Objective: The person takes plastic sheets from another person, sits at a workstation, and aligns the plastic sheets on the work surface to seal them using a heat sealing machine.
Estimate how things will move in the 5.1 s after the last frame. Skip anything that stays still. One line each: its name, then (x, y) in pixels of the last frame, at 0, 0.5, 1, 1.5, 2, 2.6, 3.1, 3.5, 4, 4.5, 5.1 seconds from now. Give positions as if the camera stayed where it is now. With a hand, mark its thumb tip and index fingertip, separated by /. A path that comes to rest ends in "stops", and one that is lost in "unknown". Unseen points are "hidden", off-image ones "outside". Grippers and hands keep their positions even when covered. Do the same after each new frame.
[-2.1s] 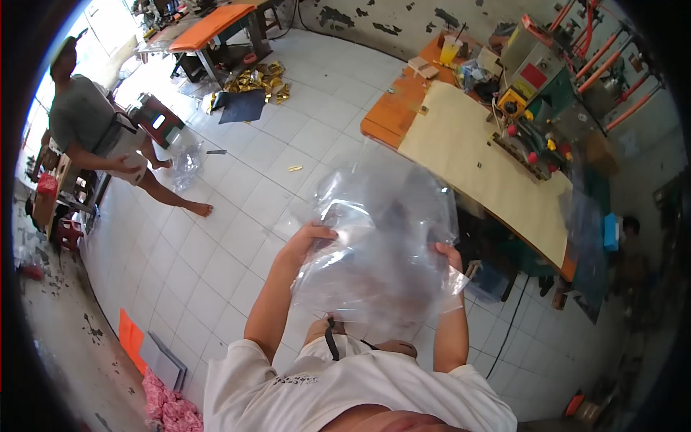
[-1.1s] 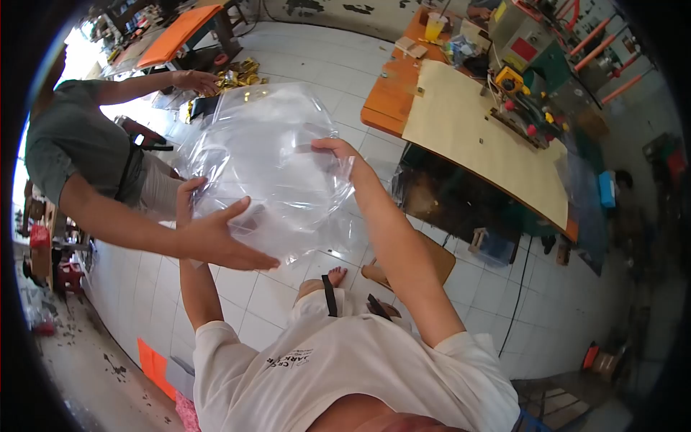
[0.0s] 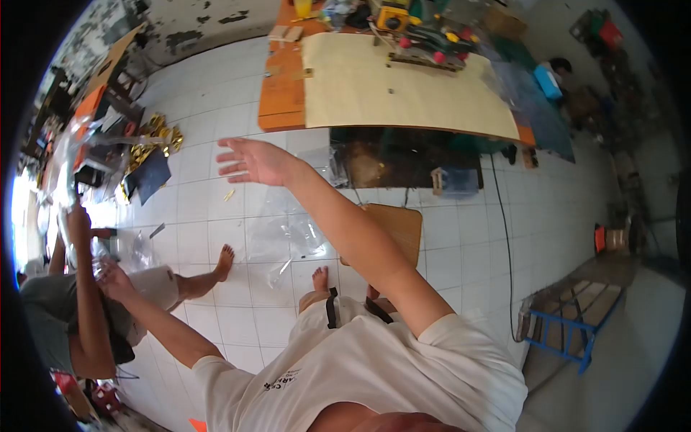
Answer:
clear plastic bag: hidden hidden hidden (535, 116) (540, 120) (559, 122) (578, 103) (530, 100) (426, 162) (337, 202) (341, 229)
left hand: (100, 271)/(97, 259) (309, 282)/(310, 281) (356, 264)/(346, 259) (405, 236)/(394, 233) (409, 235)/(398, 233) (409, 235)/(398, 234) (447, 181)/(438, 183) (478, 124)/(481, 133) (383, 152)/(381, 140) (342, 186)/(355, 177) (348, 194)/(347, 178)
right hand: (232, 140)/(222, 146) (447, 305)/(447, 304) (481, 261)/(479, 261) (557, 156)/(555, 163) (571, 146)/(569, 146) (600, 134)/(599, 132) (615, 98)/(613, 97) (591, 95)/(584, 91) (482, 181)/(479, 176) (384, 196)/(393, 148) (375, 216)/(363, 200)

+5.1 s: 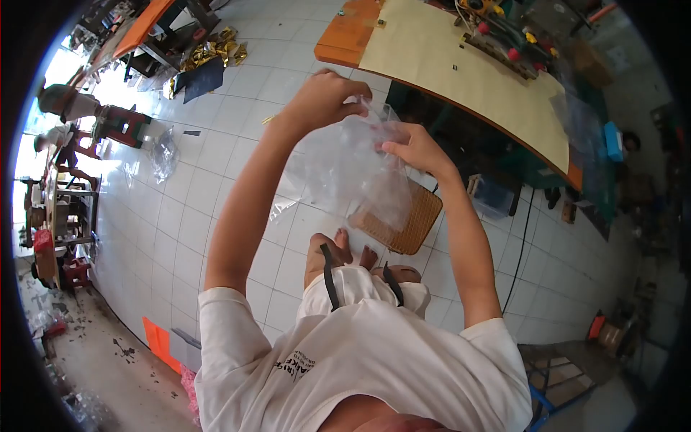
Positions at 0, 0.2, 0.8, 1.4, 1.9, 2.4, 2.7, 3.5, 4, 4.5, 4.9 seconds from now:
clear plastic bag: (351, 167) (348, 146) (279, 119) (168, 115) (126, 116) (110, 128) hidden hidden hidden hidden hidden
left hand: (360, 109)/(366, 93) (306, 87)/(279, 63) (229, 147)/(271, 142) (123, 134)/(141, 111) (94, 126)/(103, 103) (87, 123)/(92, 105) unknown
right hand: (384, 151)/(378, 133) (394, 136)/(386, 121) (281, 85)/(285, 76) (169, 90)/(172, 82) (115, 102)/(124, 94) (149, 111)/(163, 110) (237, 181)/(245, 187) (307, 267)/(307, 268) (367, 264)/(367, 266) (403, 202)/(402, 204) (425, 193)/(437, 186)

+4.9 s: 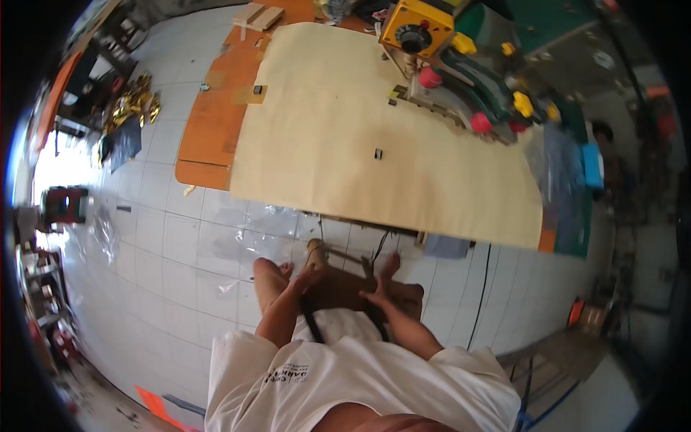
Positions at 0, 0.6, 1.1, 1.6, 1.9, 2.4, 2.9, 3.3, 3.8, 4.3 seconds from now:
brown woven plastic stool: (343, 286) (342, 275) (347, 250) (352, 246) (349, 245) (348, 247) hidden hidden hidden hidden
left hand: (318, 275)/(311, 268) (339, 263)/(327, 256) (342, 260)/(333, 250) (352, 259)/(344, 251) (354, 259)/(345, 251) (384, 227)/(381, 219) (391, 234)/(393, 225) (356, 254)/(362, 247) (350, 144)/(351, 129) (293, 91)/(263, 79)
right hand: (359, 292)/(374, 275) (374, 277)/(368, 266) (383, 260)/(374, 257) (382, 258)/(377, 255) (381, 255)/(376, 252) (380, 256)/(377, 254) (379, 245)/(374, 240) (385, 228)/(383, 221) (442, 256)/(431, 244) (453, 191)/(453, 174)

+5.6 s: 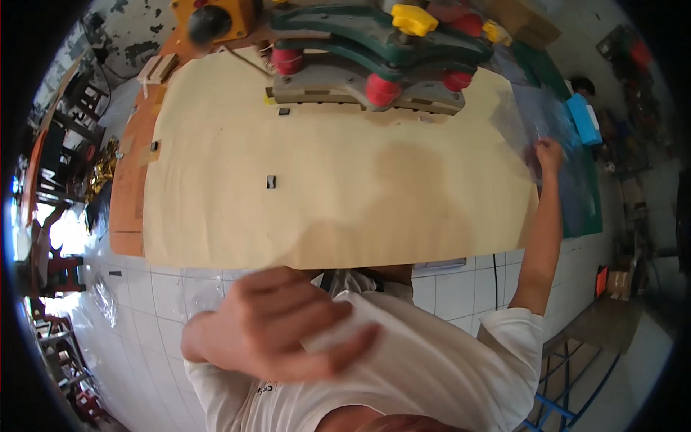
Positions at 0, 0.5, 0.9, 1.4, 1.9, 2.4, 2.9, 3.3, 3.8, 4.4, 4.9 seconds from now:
clear plastic sheet: (556, 151) (550, 138) (581, 160) (574, 194) (616, 141) (572, 167) (562, 154) (563, 151) (565, 155) (601, 161) (602, 162)
left hand: (348, 331)/(350, 319) (381, 355)/(443, 399) (375, 278)/(404, 258) (436, 284)/(480, 224) (364, 246)/(373, 200) (364, 244)/(371, 207) (366, 241)/(369, 209) (365, 241)/(369, 210) (363, 242)/(367, 211) (363, 243)/(368, 212) (432, 206)/(413, 149)
right hand: (540, 142)/(539, 138) (575, 128)/(572, 126) (624, 141)/(619, 134) (570, 237)/(574, 231) unknown

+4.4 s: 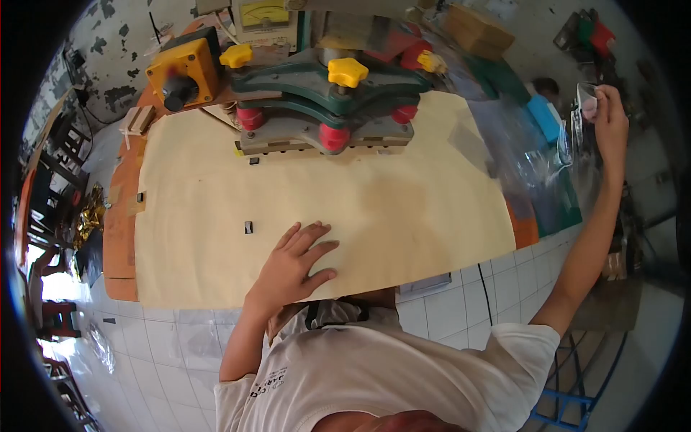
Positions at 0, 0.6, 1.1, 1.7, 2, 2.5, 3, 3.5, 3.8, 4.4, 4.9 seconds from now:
clear plastic sheet: (556, 157) (540, 158) (398, 245) (353, 262) (335, 245) (320, 237) (314, 234) (311, 234) (310, 234) (313, 233) (316, 231)
left hand: (335, 274)/(335, 245) (387, 233)/(367, 185) (266, 290)/(267, 278) (288, 308)/(294, 305) (292, 315)/(290, 298) (243, 219)/(249, 212) (243, 197)/(248, 190) stops
right hand: (600, 92)/(598, 89) (613, 150)/(602, 152) (552, 170)/(538, 163) (424, 246)/(421, 236) (388, 260)/(388, 230) (377, 246)/(377, 212) unknown

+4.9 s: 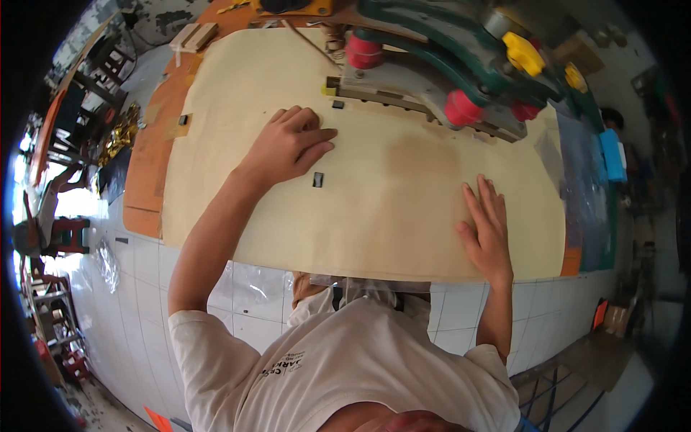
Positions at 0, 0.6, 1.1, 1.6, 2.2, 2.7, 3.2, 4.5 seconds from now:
clear plastic sheet: (399, 205) (404, 206) (402, 213) (400, 212) (406, 202) (398, 202) (396, 205) (391, 187)
right hand: (457, 222)/(467, 186) (457, 222)/(469, 186) (477, 214)/(480, 191) (472, 217)/(478, 195) (468, 219)/(475, 197) (471, 215)/(476, 198) stops

